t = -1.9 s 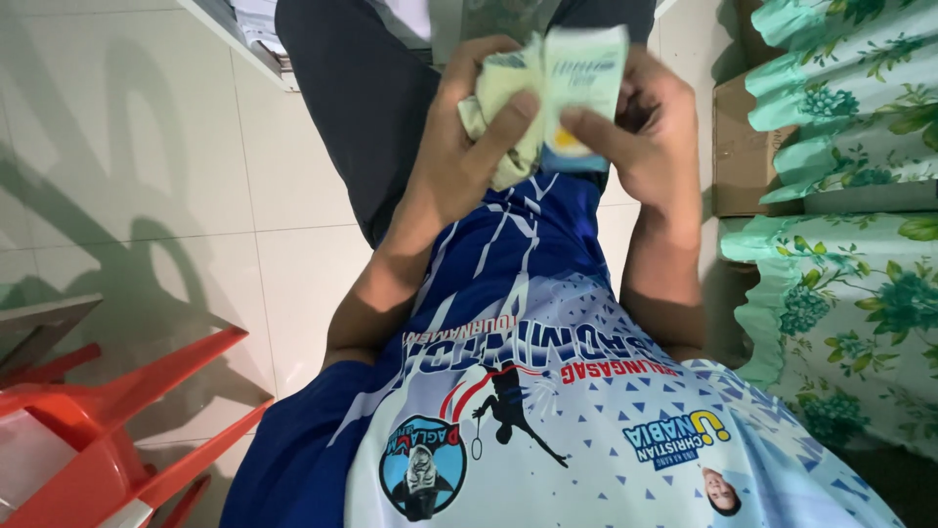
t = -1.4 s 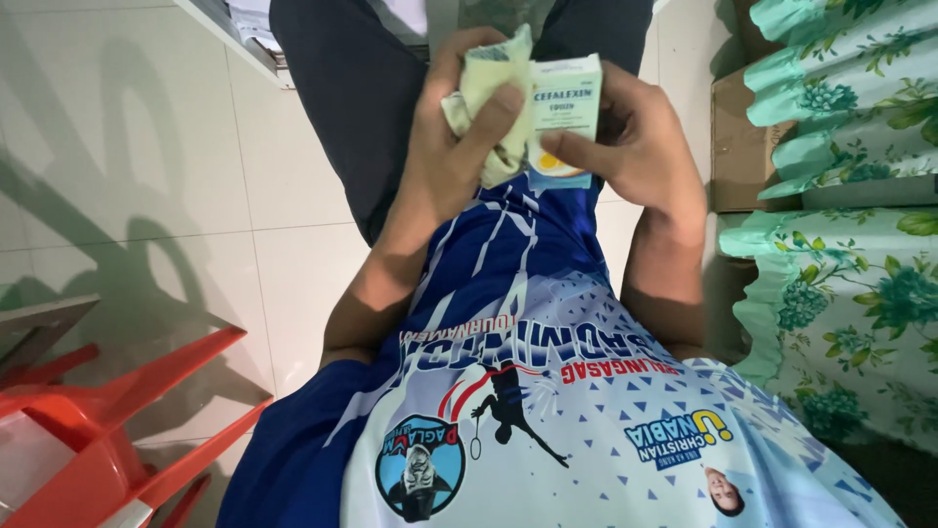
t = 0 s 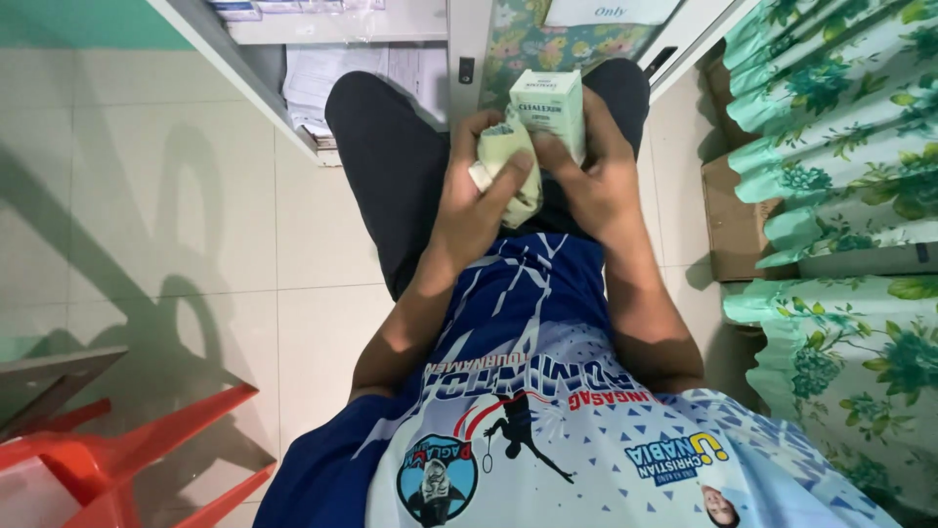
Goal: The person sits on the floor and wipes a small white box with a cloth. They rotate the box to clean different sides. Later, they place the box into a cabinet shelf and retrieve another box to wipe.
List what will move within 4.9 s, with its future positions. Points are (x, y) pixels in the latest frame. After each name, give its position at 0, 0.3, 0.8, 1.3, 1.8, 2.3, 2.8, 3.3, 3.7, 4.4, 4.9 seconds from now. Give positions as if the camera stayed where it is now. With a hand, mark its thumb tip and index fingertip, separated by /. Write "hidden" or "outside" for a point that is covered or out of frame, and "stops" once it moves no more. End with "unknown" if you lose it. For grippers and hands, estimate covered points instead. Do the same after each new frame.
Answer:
white Cefalexin medicine box: (548, 117) (551, 156) (554, 161) (558, 158) (578, 164) (584, 164) (582, 169) (576, 173) (574, 178) (576, 165) (566, 171)
pale yellow cloth: (507, 167) (507, 167) (513, 172) (513, 175) (520, 182) (523, 178) (524, 183) (518, 183) (515, 182) (511, 174) (508, 171)
left hand: (523, 155)/(507, 122) (528, 159)/(516, 127) (532, 161)/(524, 127) (532, 162)/(524, 129) (538, 169)/(535, 136) (541, 168)/(541, 135) (544, 173)/(540, 134) (544, 179)/(537, 138) (539, 180)/(536, 138) (532, 167)/(528, 129) (529, 166)/(528, 129)
right hand: (545, 138)/(553, 90) (556, 181)/(562, 117) (550, 192)/(557, 127) (544, 187)/(567, 142) (557, 165)/(567, 143) (562, 178)/(571, 143) (560, 180)/(560, 147) (554, 192)/(556, 149) (551, 194)/(553, 157) (556, 178)/(558, 142) (548, 209)/(555, 148)

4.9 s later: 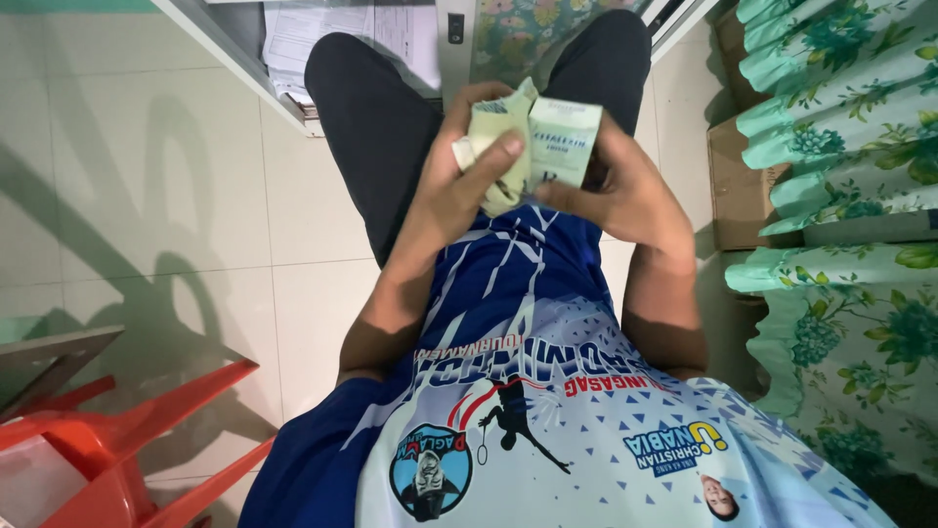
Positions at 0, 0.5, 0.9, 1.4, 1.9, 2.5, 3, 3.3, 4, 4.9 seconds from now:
white Cefalexin medicine box: (560, 147) (555, 150) (558, 132) (556, 126) (556, 138) (555, 145) (569, 125) (553, 140) (567, 125) (557, 118)
right hand: (540, 188)/(548, 120) (536, 181)/(537, 130) (540, 179)/(552, 85) (541, 164)/(560, 93) (529, 186)/(541, 100) (541, 180)/(558, 111) (549, 154)/(574, 102) (539, 166)/(557, 116) (542, 154)/(562, 112) (545, 160)/(562, 82)

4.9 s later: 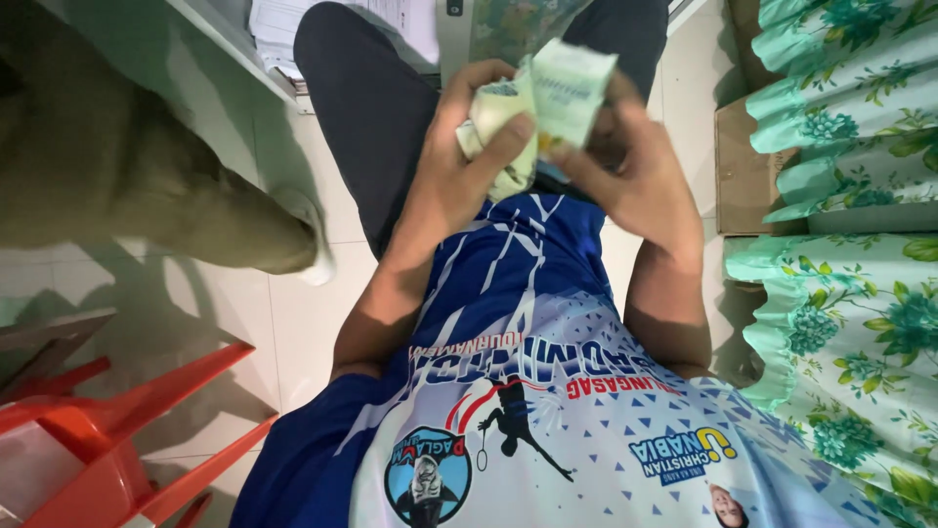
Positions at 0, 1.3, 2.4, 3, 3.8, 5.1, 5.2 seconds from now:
white Cefalexin medicine box: (567, 106) (569, 125) (535, 72) (535, 70) (500, 113) (522, 107) (526, 129)
pale yellow cloth: (501, 132) (506, 138) (470, 133) (466, 134) (432, 132) (442, 176) (452, 183)
left hand: (527, 125)/(516, 80) (541, 130)/(526, 76) (504, 124)/(485, 71) (498, 114)/(483, 62) (461, 115)/(449, 68) (476, 167)/(456, 104) (495, 183)/(474, 118)
right hand: (553, 151)/(573, 67) (549, 158)/(553, 109) (526, 99)/(528, 40) (525, 101)/(528, 45) (498, 148)/(501, 72) (513, 141)/(522, 79) (517, 169)/(527, 101)

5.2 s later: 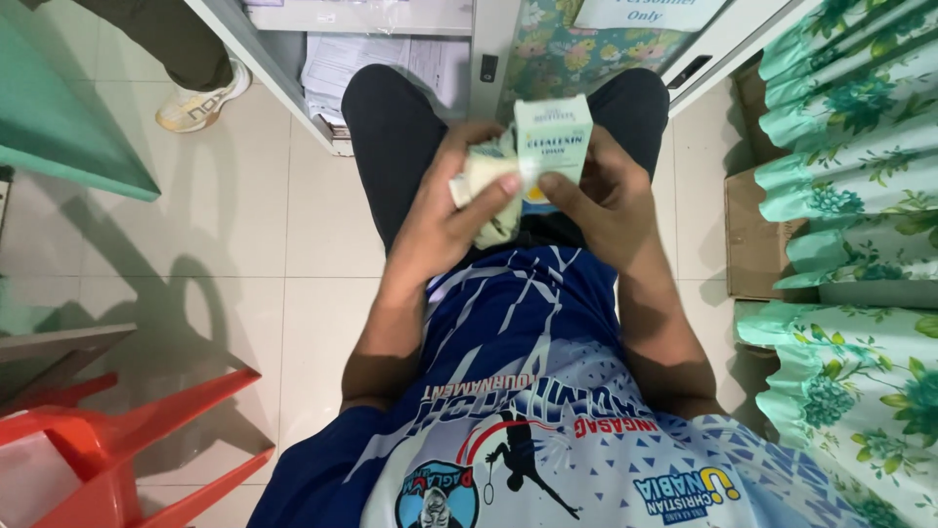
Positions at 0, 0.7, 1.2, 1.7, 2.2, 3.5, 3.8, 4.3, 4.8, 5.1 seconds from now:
white Cefalexin medicine box: (553, 151) (563, 186) (550, 181) (546, 151) (551, 182) (551, 184) (576, 130) (547, 175) (561, 149) (568, 151)
pale yellow cloth: (488, 191) (501, 191) (491, 181) (492, 175) (502, 177) (491, 168) (528, 190) (495, 171) (512, 185) (517, 183)
left hand: (526, 191)/(510, 139) (533, 188)/(526, 140) (528, 178)/(515, 130) (526, 168)/(509, 125) (529, 173)/(521, 135) (514, 160)/(508, 125) (551, 186)/(544, 144) (522, 161)/(517, 128) (536, 179)/(530, 138) (542, 176)/(534, 138)
right hand: (543, 184)/(555, 129) (547, 217)/(561, 173) (534, 205)/(549, 162) (566, 182)/(564, 128) (526, 218)/(540, 162) (532, 189)/(547, 163) (566, 152)/(584, 98) (544, 202)/(567, 124) (552, 177)/(575, 111) (557, 181)/(585, 111)

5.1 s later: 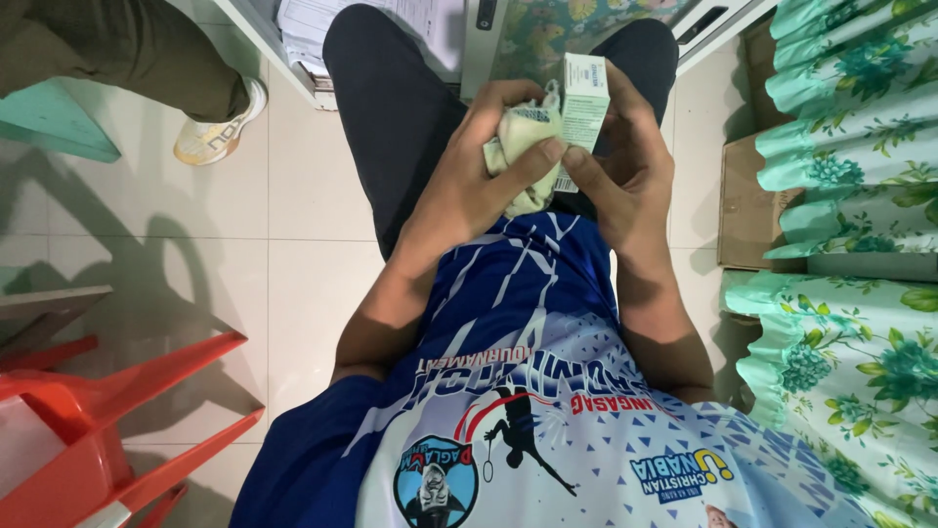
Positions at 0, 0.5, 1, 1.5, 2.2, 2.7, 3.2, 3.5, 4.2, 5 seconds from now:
white Cefalexin medicine box: (582, 114) (562, 121) (566, 131) stops
pale yellow cloth: (525, 150) (512, 143) stops
left hand: (554, 143)/(545, 98) (542, 133)/(536, 87) stops
right hand: (569, 149)/(604, 68) (555, 154)/(582, 77) (557, 166)/(585, 84) (555, 163)/(585, 79) (549, 165)/(574, 82) stops

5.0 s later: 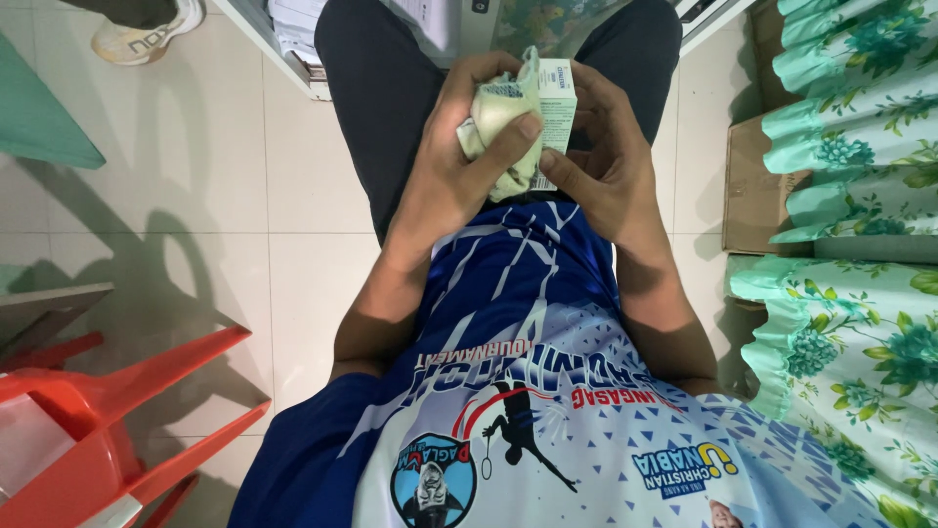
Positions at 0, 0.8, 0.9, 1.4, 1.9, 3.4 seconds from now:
white Cefalexin medicine box: (557, 117) (576, 104) (567, 104) (519, 86) (436, 24) hidden
pale yellow cloth: (503, 128) (509, 141) (501, 143) (447, 99) (357, 58) hidden
left hand: (533, 120)/(525, 74) (539, 137)/(532, 82) (533, 138)/(525, 79) (467, 85)/(459, 41) (366, 21)/outside unknown
right hand: (542, 154)/(572, 69) (562, 146)/(594, 54) (550, 148)/(583, 62) (503, 104)/(520, 23) (439, 56)/outside unknown

